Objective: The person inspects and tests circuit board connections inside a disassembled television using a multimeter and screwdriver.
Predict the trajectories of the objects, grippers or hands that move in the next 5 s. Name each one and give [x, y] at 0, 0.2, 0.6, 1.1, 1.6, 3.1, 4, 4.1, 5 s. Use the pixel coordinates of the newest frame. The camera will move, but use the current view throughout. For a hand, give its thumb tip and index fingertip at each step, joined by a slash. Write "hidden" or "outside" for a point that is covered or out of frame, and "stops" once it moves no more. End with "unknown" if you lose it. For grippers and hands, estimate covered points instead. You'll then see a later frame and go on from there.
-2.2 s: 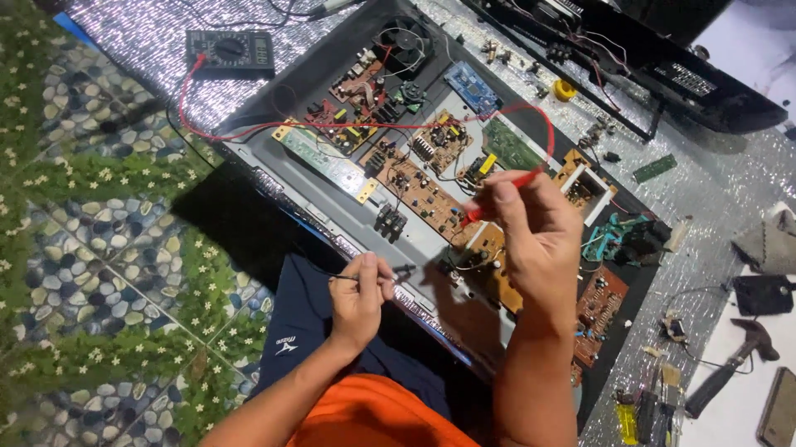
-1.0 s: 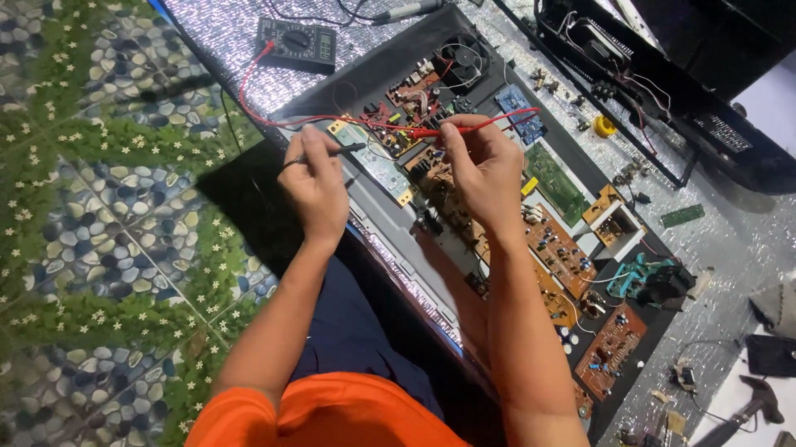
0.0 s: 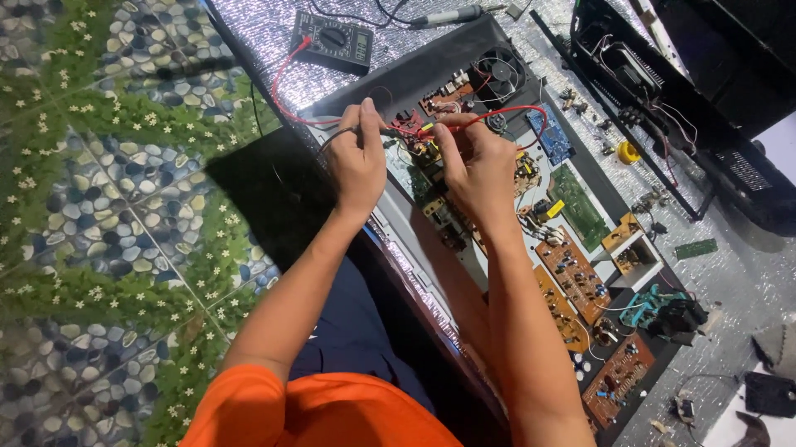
red multimeter probe: [445, 125] [445, 125] [445, 131] [452, 136] [458, 140] [461, 148] [454, 135] [456, 133] [472, 113]
black multimeter probe: [369, 134] [370, 134] [372, 134] [372, 135] [371, 135] [372, 137] [376, 132] [378, 131] [365, 108]
left hand: [365, 106]/[383, 134] [365, 108]/[384, 137] [366, 108]/[384, 137] [364, 110]/[383, 138] [367, 110]/[384, 140] [365, 112]/[385, 142] [374, 110]/[389, 139] [376, 110]/[390, 140] [363, 84]/[382, 117]
right hand: [437, 128]/[437, 125] [438, 127]/[437, 124] [439, 129]/[437, 127] [448, 131]/[447, 131] [453, 135]/[450, 134] [456, 144]/[454, 141] [448, 131]/[448, 132] [452, 127]/[449, 126] [476, 112]/[473, 108]

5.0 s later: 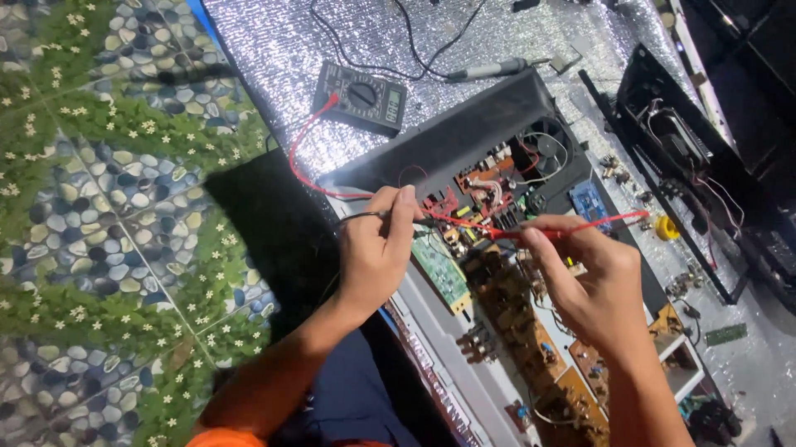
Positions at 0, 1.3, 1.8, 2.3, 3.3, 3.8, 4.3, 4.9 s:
red multimeter probe: [525, 235] [558, 219] [544, 217] [538, 220] [520, 217] [513, 216] stops
black multimeter probe: [400, 217] [412, 206] [401, 204] [400, 208] [429, 213] [438, 216] [441, 215] [441, 208]
left hand: [403, 192]/[418, 227] [420, 192]/[424, 208] [393, 191]/[405, 210] [400, 195]/[409, 212] [442, 198]/[440, 212] [449, 197]/[448, 216] [454, 200]/[447, 215] [457, 195]/[453, 210]
right hand: [530, 235]/[526, 228] [575, 232]/[576, 219] [555, 226]/[554, 216] [545, 229]/[544, 217] [524, 222]/[523, 214] [520, 222]/[517, 212] stops

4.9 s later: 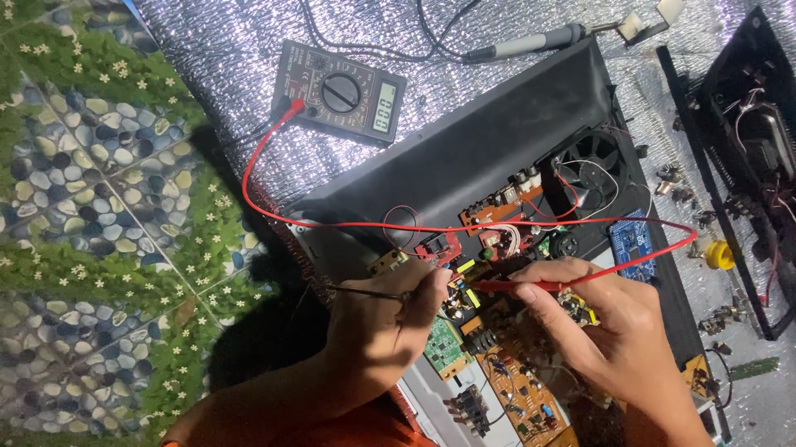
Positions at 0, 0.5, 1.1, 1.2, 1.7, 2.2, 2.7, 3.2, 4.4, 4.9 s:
red multimeter probe: [516, 287] [527, 290] [504, 286] [502, 285] [499, 282] [497, 281] [502, 269] [501, 269] [586, 256] [536, 249]
black multimeter probe: [420, 296] [387, 287] [405, 281] [408, 282] [405, 273] [404, 274] [401, 270] [401, 276] [399, 268] [405, 265]
left hand: [442, 283]/[438, 295] [408, 264]/[416, 280] [424, 257]/[422, 269] [426, 257]/[424, 272] [424, 253]/[421, 271] [422, 252]/[419, 270] [417, 250]/[415, 268] [417, 253]/[411, 272] [409, 248]/[413, 270] [421, 242]/[429, 246]
right hand: [528, 297]/[527, 284] [535, 301]/[537, 285] [505, 297]/[506, 282] [505, 296]/[508, 281] [501, 294]/[504, 280] [501, 293]/[504, 279] [502, 282]/[503, 269] [504, 283]/[506, 269] [596, 270]/[602, 247] [537, 256]/[534, 239]

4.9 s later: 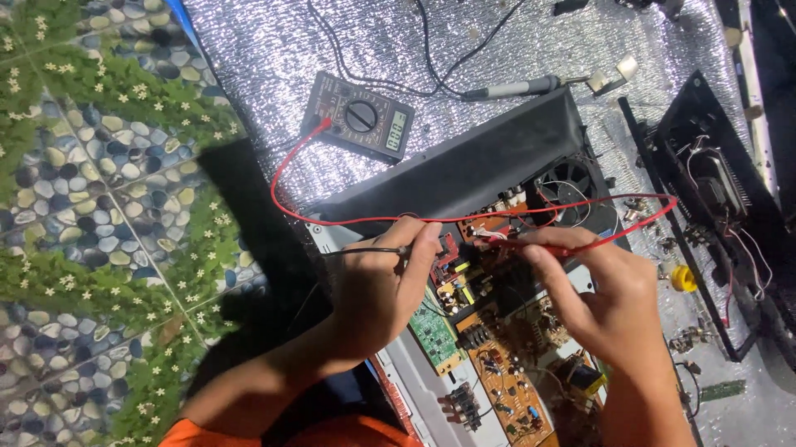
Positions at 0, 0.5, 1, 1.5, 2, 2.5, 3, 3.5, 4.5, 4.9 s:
red multimeter probe: [532, 247] [582, 213] [559, 209] [560, 242] [549, 239] [546, 239] [545, 239] [547, 239] [567, 252] [558, 253]
black multimeter probe: [418, 252] [421, 236] [420, 230] [432, 236] [461, 242] [474, 249] [482, 251] [482, 250] [493, 262] [506, 262]
left hand: [434, 232]/[440, 236] [434, 219]/[435, 232] [432, 213]/[437, 225] [441, 219]/[447, 239] [475, 229]/[475, 238] [486, 228]/[487, 236] [494, 232]/[492, 238] [496, 234]/[494, 237] [506, 245]/[500, 244] [518, 248]/[513, 249]
right hand: [534, 253]/[531, 238] [591, 221]/[596, 204] [563, 217]/[563, 197] [565, 248]/[560, 236] [553, 247]/[555, 233] [559, 246]/[557, 235] [556, 245]/[557, 235] [555, 246]/[557, 237] [575, 255]/[577, 248] [563, 260]/[568, 247]

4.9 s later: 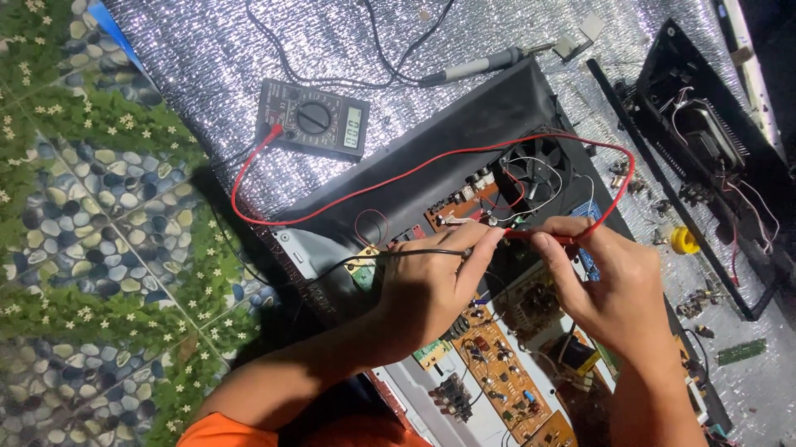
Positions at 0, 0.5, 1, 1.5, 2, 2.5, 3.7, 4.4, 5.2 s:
red multimeter probe: [539, 236] [547, 238] [543, 241] [550, 245] [548, 254] [553, 258] [544, 257] [543, 257] [530, 251]
black multimeter probe: [479, 251] [486, 250] [486, 250] [478, 252] [471, 252] [460, 253] stops
left hand: [489, 235]/[485, 237] [495, 234]/[492, 236] [498, 236]/[494, 239] [488, 235]/[486, 236] [482, 237]/[477, 239] [470, 235]/[470, 250] [463, 235]/[464, 240] [466, 243]/[459, 247] [468, 247]/[463, 253]
right hand: [544, 243]/[548, 230] [555, 246]/[559, 235] [550, 250]/[554, 239] [560, 254]/[558, 241] [555, 263]/[556, 251] [561, 266]/[563, 256] [555, 267]/[552, 253] [552, 268]/[553, 255] [543, 259]/[544, 247]

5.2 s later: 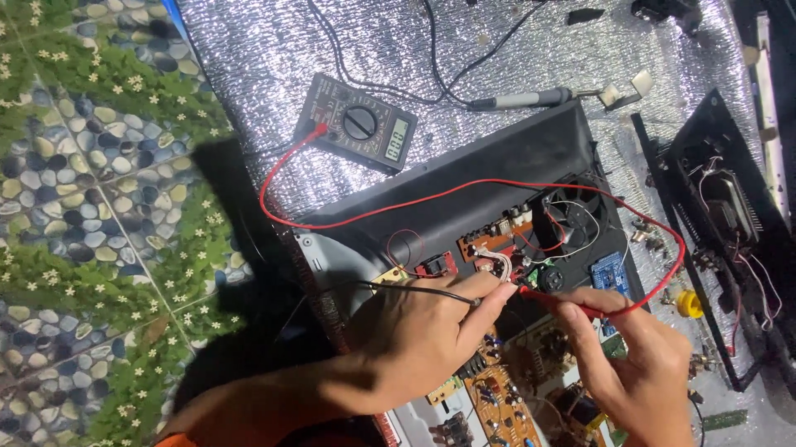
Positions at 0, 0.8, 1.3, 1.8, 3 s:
red multimeter probe: [557, 302] [558, 298] [574, 299] [593, 311] [601, 323]
black multimeter probe: [488, 302] [492, 303] [489, 308] [481, 309] [503, 317]
left hand: [503, 295]/[495, 300] [506, 297]/[498, 301] [504, 300]/[497, 304] [499, 296]/[498, 308] [519, 306]/[513, 327]
right hand: [570, 312]/[572, 300] [567, 306]/[568, 300] [583, 305]/[583, 297] [601, 319]/[601, 311] [612, 325]/[611, 311]

